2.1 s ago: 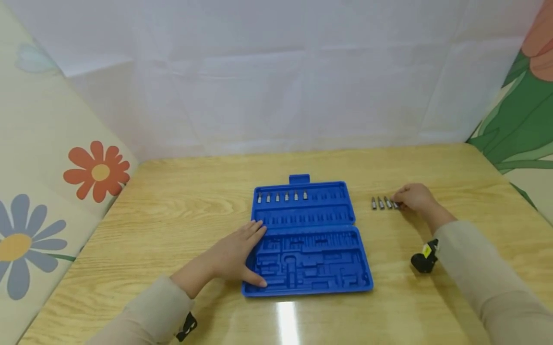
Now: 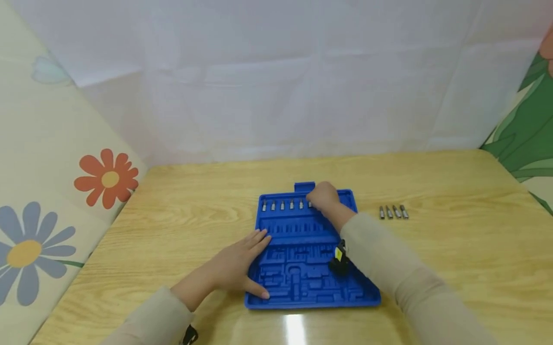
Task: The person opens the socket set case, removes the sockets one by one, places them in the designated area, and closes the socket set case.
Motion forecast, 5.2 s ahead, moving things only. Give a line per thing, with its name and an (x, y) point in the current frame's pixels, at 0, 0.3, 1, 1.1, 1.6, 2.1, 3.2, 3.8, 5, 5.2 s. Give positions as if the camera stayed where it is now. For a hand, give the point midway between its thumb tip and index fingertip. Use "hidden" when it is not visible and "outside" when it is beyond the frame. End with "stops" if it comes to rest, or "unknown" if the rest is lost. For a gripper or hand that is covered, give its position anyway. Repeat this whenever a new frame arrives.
silver bit socket: (310, 204) (310, 205) (310, 205) (310, 205) (310, 205) (310, 204) (342, 201) (398, 203) (412, 213) (412, 213)
right hand: (296, 198) (295, 198) (292, 199) (291, 199) (291, 197) (291, 195) (322, 192) (377, 190) (389, 205) (389, 205)

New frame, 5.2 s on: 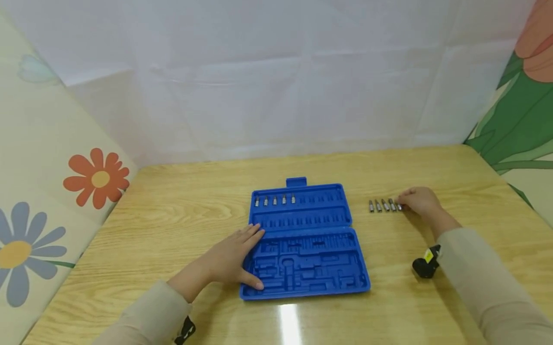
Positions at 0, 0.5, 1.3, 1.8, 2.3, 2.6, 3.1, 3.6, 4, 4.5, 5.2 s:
right hand: (378, 199) (378, 199) (379, 186) (340, 185) (294, 194) (280, 194) (274, 192) (274, 189) (272, 191) (271, 195) (273, 191)

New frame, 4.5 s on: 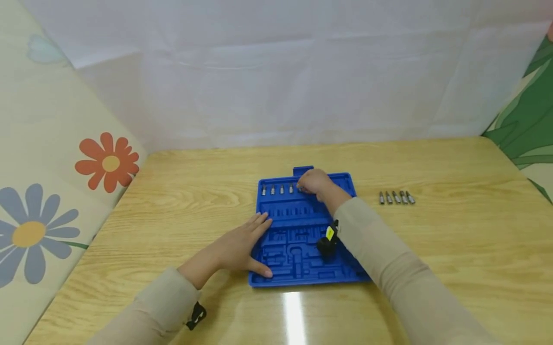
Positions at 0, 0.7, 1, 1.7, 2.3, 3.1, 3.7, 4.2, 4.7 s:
silver bit socket: (300, 189) (300, 188) (300, 187) (335, 186) (396, 182) (418, 196) stops
right hand: (279, 185) (281, 181) (281, 179) (316, 178) (375, 173) (397, 187) (395, 193) (394, 192) (397, 187)

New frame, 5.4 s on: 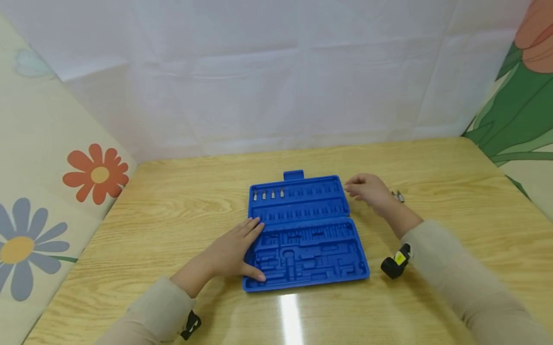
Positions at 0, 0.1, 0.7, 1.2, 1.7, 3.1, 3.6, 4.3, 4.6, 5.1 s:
silver bit socket: (282, 193) (282, 193) (282, 193) (282, 193) hidden (281, 191) (311, 187) (410, 184) (412, 196) (410, 198)
right hand: (327, 185) (315, 187) (271, 189) (267, 191) (262, 188) (264, 184) (292, 178) (385, 175) (388, 187) (386, 193)

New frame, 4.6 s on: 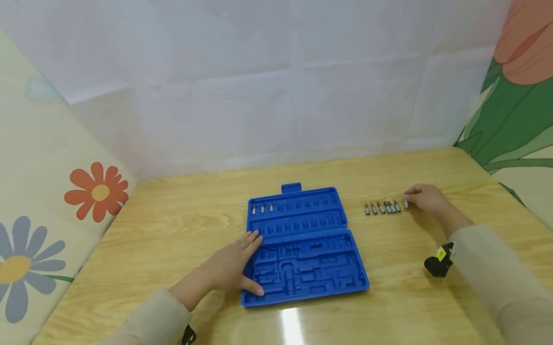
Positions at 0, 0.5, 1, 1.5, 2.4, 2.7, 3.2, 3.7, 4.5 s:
right hand: (383, 196) (382, 202) (383, 200) (382, 190) (286, 200) (262, 199) (255, 201) stops

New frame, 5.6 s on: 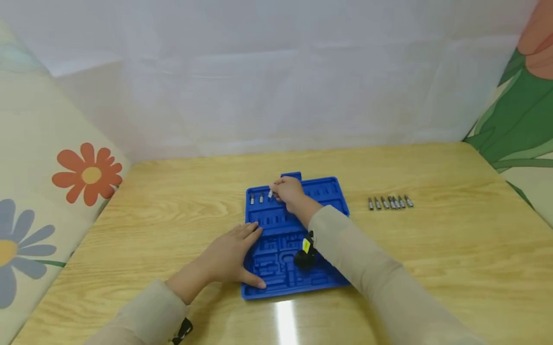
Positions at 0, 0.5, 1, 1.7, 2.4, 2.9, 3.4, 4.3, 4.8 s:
silver bit socket: (270, 194) (294, 194) (346, 198) (404, 200) (418, 200) stops
right hand: (254, 184) (276, 186) (326, 190) (382, 190) (395, 191) (395, 193) (398, 189) (339, 183) (279, 189)

